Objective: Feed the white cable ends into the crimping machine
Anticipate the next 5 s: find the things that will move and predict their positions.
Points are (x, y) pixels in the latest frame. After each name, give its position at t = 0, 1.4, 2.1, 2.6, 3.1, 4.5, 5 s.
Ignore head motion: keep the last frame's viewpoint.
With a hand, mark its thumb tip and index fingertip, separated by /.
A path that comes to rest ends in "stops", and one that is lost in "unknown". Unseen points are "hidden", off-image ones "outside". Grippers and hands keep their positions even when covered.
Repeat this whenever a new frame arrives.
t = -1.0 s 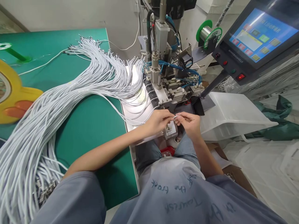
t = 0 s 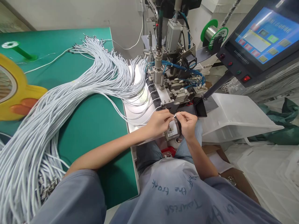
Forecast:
single white cable: (135, 123) (133, 122) (132, 123) (128, 126) (110, 120) (134, 122) (134, 122)
small bunch of white cables: hidden hidden hidden hidden hidden (127, 69) (121, 67)
left hand: (172, 116)/(174, 119) (162, 117)/(167, 115) (158, 117)/(158, 121) (159, 118)/(159, 122) (149, 104)/(150, 104) (135, 81)/(134, 78) (133, 74)/(130, 70)
right hand: (177, 114)/(175, 117) (171, 110)/(172, 114) (170, 110)/(173, 115) (172, 110)/(173, 115) (169, 124)/(167, 128) (165, 125)/(163, 130) (164, 125)/(163, 130)

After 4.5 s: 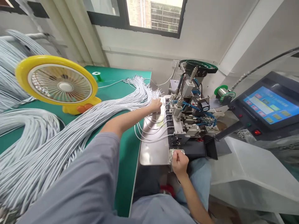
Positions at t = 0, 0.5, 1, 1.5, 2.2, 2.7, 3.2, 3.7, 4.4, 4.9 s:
small bunch of white cables: (156, 100) (153, 97) (156, 95) (158, 77) (168, 122) (175, 125) (176, 126) (175, 127) (175, 130) (177, 127)
left hand: (159, 109)/(160, 106) (160, 104)/(158, 100) (162, 96)/(160, 94) (161, 77)/(160, 82) (173, 123)/(173, 125) (176, 122)/(173, 126) (177, 124)/(173, 127) (178, 127)/(172, 130) (178, 128)/(166, 131) (178, 122)/(167, 127)
right hand: (176, 153)/(173, 157) (175, 152)/(173, 157) (175, 152)/(172, 157) (174, 152)/(172, 157) (178, 150)/(175, 155) (196, 136)/(191, 143) (190, 134)/(187, 133) (187, 129)/(186, 139) (188, 127)/(186, 135) (187, 135)/(187, 132)

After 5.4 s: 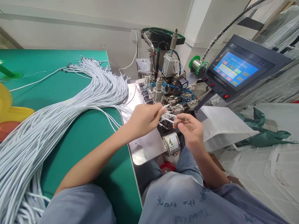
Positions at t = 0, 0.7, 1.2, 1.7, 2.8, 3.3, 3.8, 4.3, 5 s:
small bunch of white cables: (165, 114) (165, 114) (134, 91) (120, 81) (120, 77) (108, 71) (93, 64) hidden hidden
right hand: (180, 123)/(177, 117) (169, 123)/(176, 109) (163, 141)/(158, 138) (163, 142)/(158, 141) (157, 142)/(152, 142) (160, 139)/(156, 142) (165, 143)/(160, 141) (165, 141)/(161, 141) (163, 140)/(159, 140)

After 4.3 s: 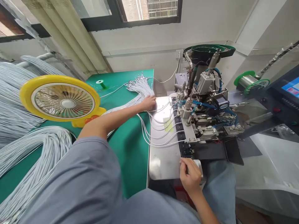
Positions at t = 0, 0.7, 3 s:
yellow desk fan: (66, 103) (66, 103) (76, 100)
left hand: (153, 107)/(155, 105) (157, 99)/(155, 95) (95, 119)/(86, 116)

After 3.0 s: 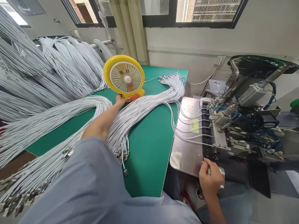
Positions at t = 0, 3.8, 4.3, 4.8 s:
large bundle of white cables: hidden (79, 122) (155, 97) (153, 102)

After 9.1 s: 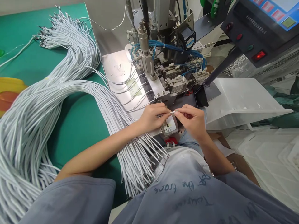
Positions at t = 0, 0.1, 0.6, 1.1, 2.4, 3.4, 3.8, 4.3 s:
single white cable: (171, 113) (171, 113) (171, 114) (169, 111) (170, 112) (164, 107) stops
left hand: (172, 114)/(172, 116) (171, 113)/(171, 116) (174, 116)/(167, 120) (169, 113)/(166, 116) (167, 112)/(169, 115) (158, 112)/(163, 111) stops
right hand: (175, 113)/(173, 115) (175, 113)/(173, 115) (174, 112)/(172, 116) (173, 110)/(173, 115) (173, 110)/(176, 116) (168, 106)/(168, 109) stops

